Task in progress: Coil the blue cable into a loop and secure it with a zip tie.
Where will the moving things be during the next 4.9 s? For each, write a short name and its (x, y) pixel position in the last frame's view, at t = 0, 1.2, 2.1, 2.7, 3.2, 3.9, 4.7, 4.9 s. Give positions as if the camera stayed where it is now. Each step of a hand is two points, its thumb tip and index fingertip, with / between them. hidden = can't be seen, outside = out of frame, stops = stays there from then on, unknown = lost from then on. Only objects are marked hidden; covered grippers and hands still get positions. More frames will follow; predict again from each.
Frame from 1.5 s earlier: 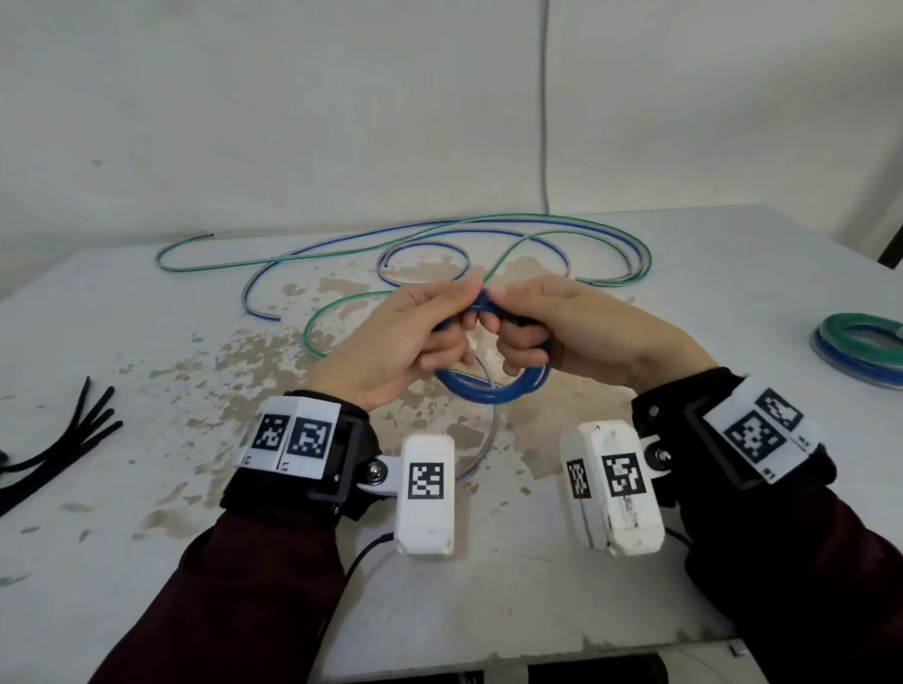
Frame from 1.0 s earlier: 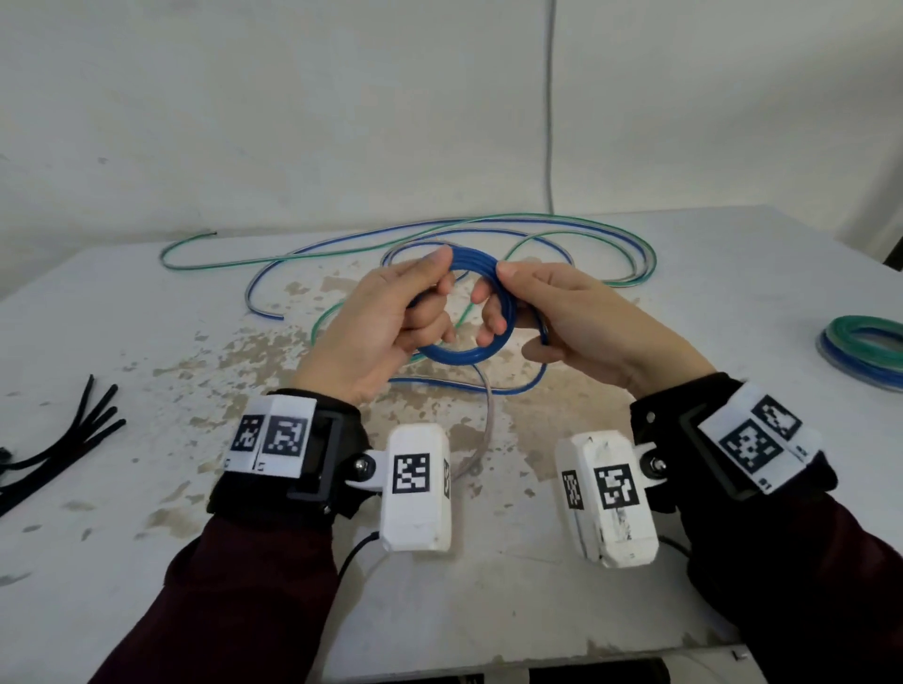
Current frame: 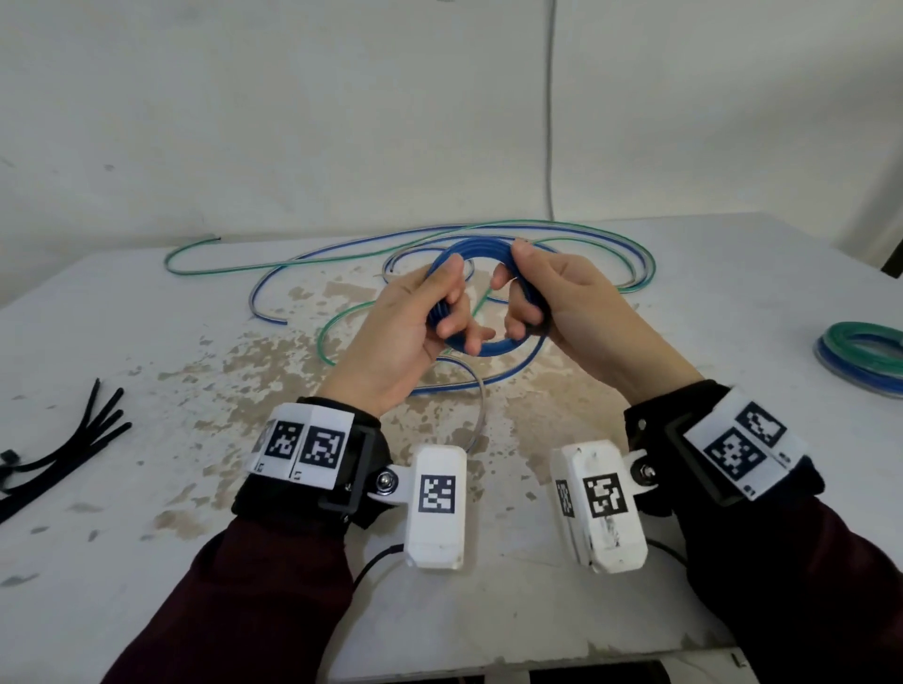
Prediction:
blue cable: (485, 299) (494, 308) (489, 325) (475, 303) (478, 310) (457, 296) (499, 293) (484, 303)
left hand: (458, 259)/(451, 303) (460, 257)/(455, 307) (450, 264)/(459, 311) (426, 249)/(444, 295) (444, 263)/(447, 303) (413, 239)/(424, 284) (454, 253)/(467, 303) (442, 251)/(454, 292)
right hand: (516, 243)/(497, 289) (517, 243)/(507, 291) (514, 254)/(483, 309) (494, 278)/(478, 291) (494, 274)/(486, 303) (508, 254)/(457, 298) (534, 230)/(546, 285) (517, 240)/(498, 294)

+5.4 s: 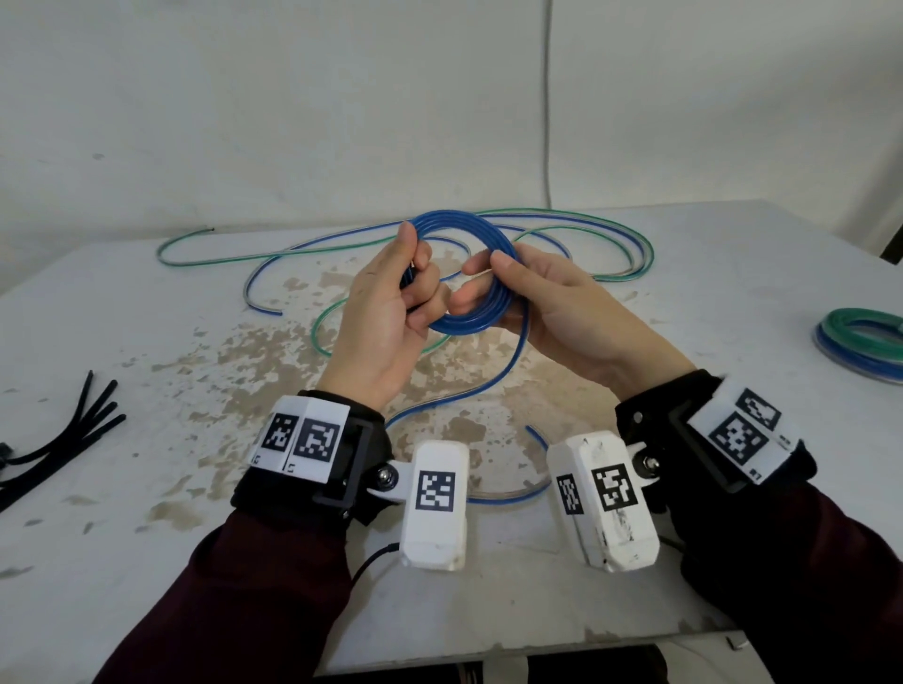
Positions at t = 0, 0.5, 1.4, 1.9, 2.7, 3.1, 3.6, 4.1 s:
blue cable: (457, 274) (470, 266) (486, 289) (485, 299) (493, 314) (465, 281) (496, 298) (491, 317)
left hand: (404, 228)/(420, 270) (412, 229)/(431, 269) (442, 243)/(451, 291) (452, 247)/(465, 290) (464, 248)/(468, 311) (418, 225)/(426, 280) (456, 250)/(463, 299) (464, 255)/(466, 304)
right hand: (495, 257)/(466, 272) (518, 225)/(496, 271) (524, 227)/(508, 279) (514, 234)/(489, 300) (512, 232)/(496, 287) (518, 237)/(475, 285) (526, 213)/(494, 279) (514, 234)/(486, 296)

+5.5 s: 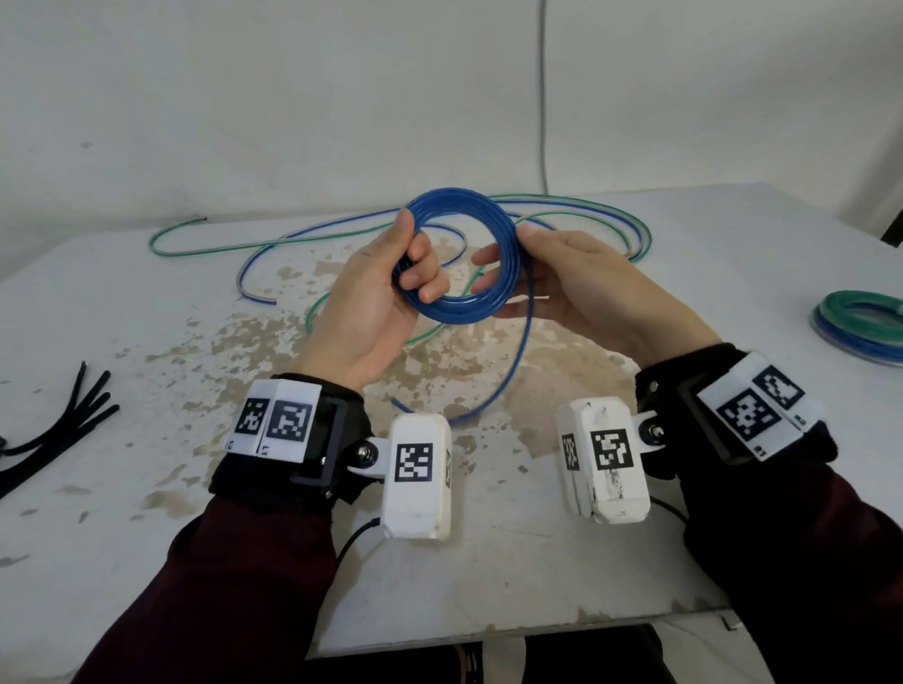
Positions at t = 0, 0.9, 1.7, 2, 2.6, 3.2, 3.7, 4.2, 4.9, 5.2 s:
blue cable: (457, 257) (464, 311) (477, 325) (488, 359) (469, 288) (483, 351) (452, 304) (489, 255) (488, 236) (470, 240)
left hand: (405, 212)/(415, 258) (435, 234)/(433, 272) (460, 244)/(480, 280) (494, 293)/(474, 336) (431, 221)/(427, 272) (472, 269)/(485, 307) (412, 232)/(445, 238) (486, 284)/(488, 278) (494, 293)/(496, 271) (490, 293)/(504, 283)
right hand: (517, 226)/(474, 261) (485, 240)/(469, 293) (481, 249)/(492, 297) (472, 278)/(494, 324) (510, 232)/(464, 268) (474, 270)/(480, 302) (494, 252)/(456, 289) (543, 218)/(515, 243) (551, 221)/(517, 232) (533, 226)/(499, 238)

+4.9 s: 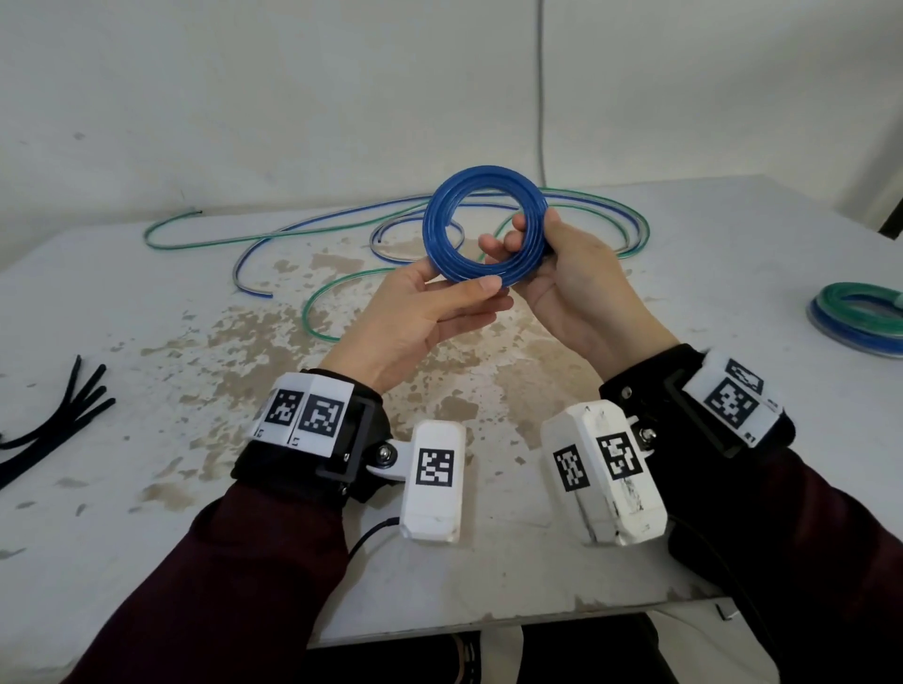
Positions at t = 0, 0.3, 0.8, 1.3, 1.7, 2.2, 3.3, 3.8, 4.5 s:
blue cable: (485, 227) (467, 232) (464, 230) (462, 236) (468, 253) (270, 322) (224, 364) (265, 314) (470, 327)
black zip tie: hidden hidden hidden hidden hidden hidden hidden (202, 233) (438, 275)
left hand: (491, 285)/(493, 263) (487, 285)/(502, 275) (486, 286)/(500, 278) (480, 274)/(500, 287) (465, 272)/(471, 299) (133, 349)/(147, 346) outside (160, 240)/(179, 253) (427, 250)/(427, 250)
right hand: (549, 212)/(515, 223) (531, 217)/(497, 229) (532, 217)/(497, 228) (528, 214)/(493, 232) (524, 217)/(493, 241) (316, 275)/(286, 303) (269, 306)/(236, 337) (301, 242)/(278, 282) (476, 257)/(476, 300)

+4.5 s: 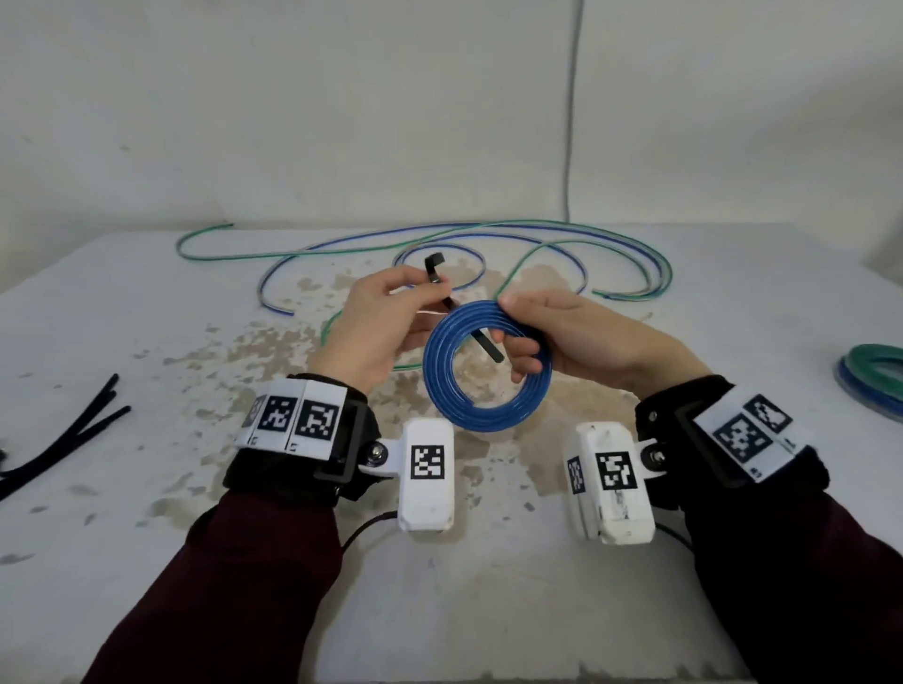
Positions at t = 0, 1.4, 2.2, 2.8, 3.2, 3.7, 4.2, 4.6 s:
blue cable: (487, 365) (462, 358) (453, 358) (453, 355) (451, 358) (447, 373) (447, 382) (451, 383)
black zip tie: (459, 310) (474, 300) (476, 309) (479, 308) (477, 311) (477, 317) (491, 313) (495, 311)
left hand: (449, 285)/(449, 285) (453, 287)/(471, 290) (450, 285)/(466, 269) (450, 284)/(464, 270) (449, 285)/(463, 272) (461, 299)/(478, 290) (463, 312)/(488, 310) (465, 308)/(492, 316)
right hand: (497, 296)/(494, 339) (478, 279)/(467, 313) (472, 290)/(471, 330) (479, 287)/(473, 323) (473, 295)/(470, 332) (478, 279)/(485, 297) (509, 271)/(512, 276) (506, 266)/(497, 284)

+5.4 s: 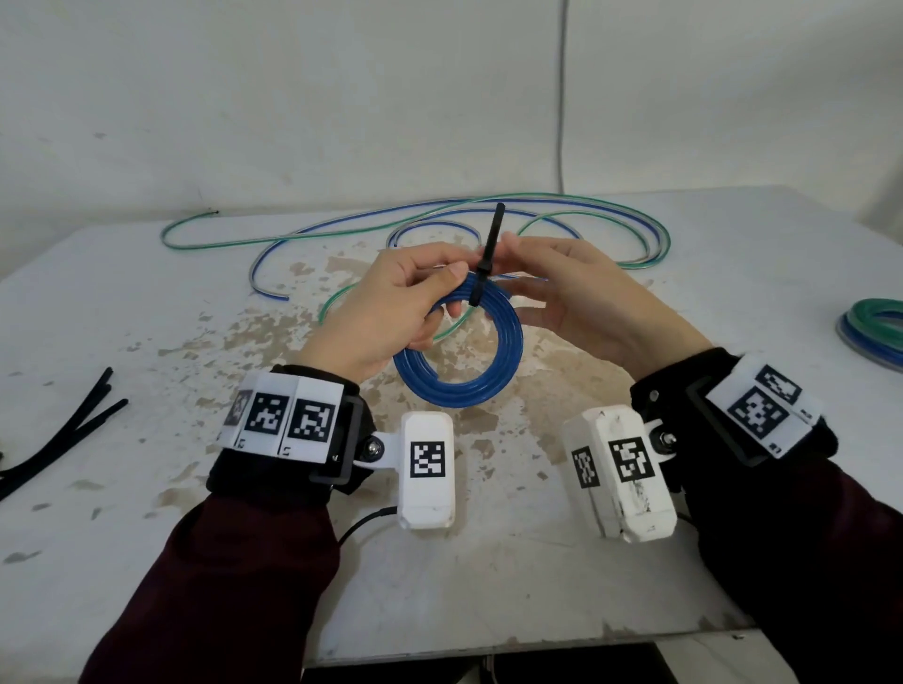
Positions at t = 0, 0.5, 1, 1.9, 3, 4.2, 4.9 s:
blue cable: (459, 340) (473, 348) (491, 361) (493, 371) (481, 342) (499, 336) (902, 298)
black zip tie: (487, 260) (514, 260) (507, 263) (512, 271) (521, 246) (495, 262) hidden
left hand: (458, 265)/(489, 264) (475, 271)/(497, 286) (474, 285)/(498, 293) (513, 282)/(520, 318) (474, 279)/(490, 314) (483, 269)/(499, 275) (590, 278)/(603, 283)
right hand: (496, 247)/(475, 265) (504, 249)/(522, 265) (499, 247)/(513, 264) (506, 257)/(525, 274) (507, 253)/(524, 250) (504, 264)/(493, 283) outside

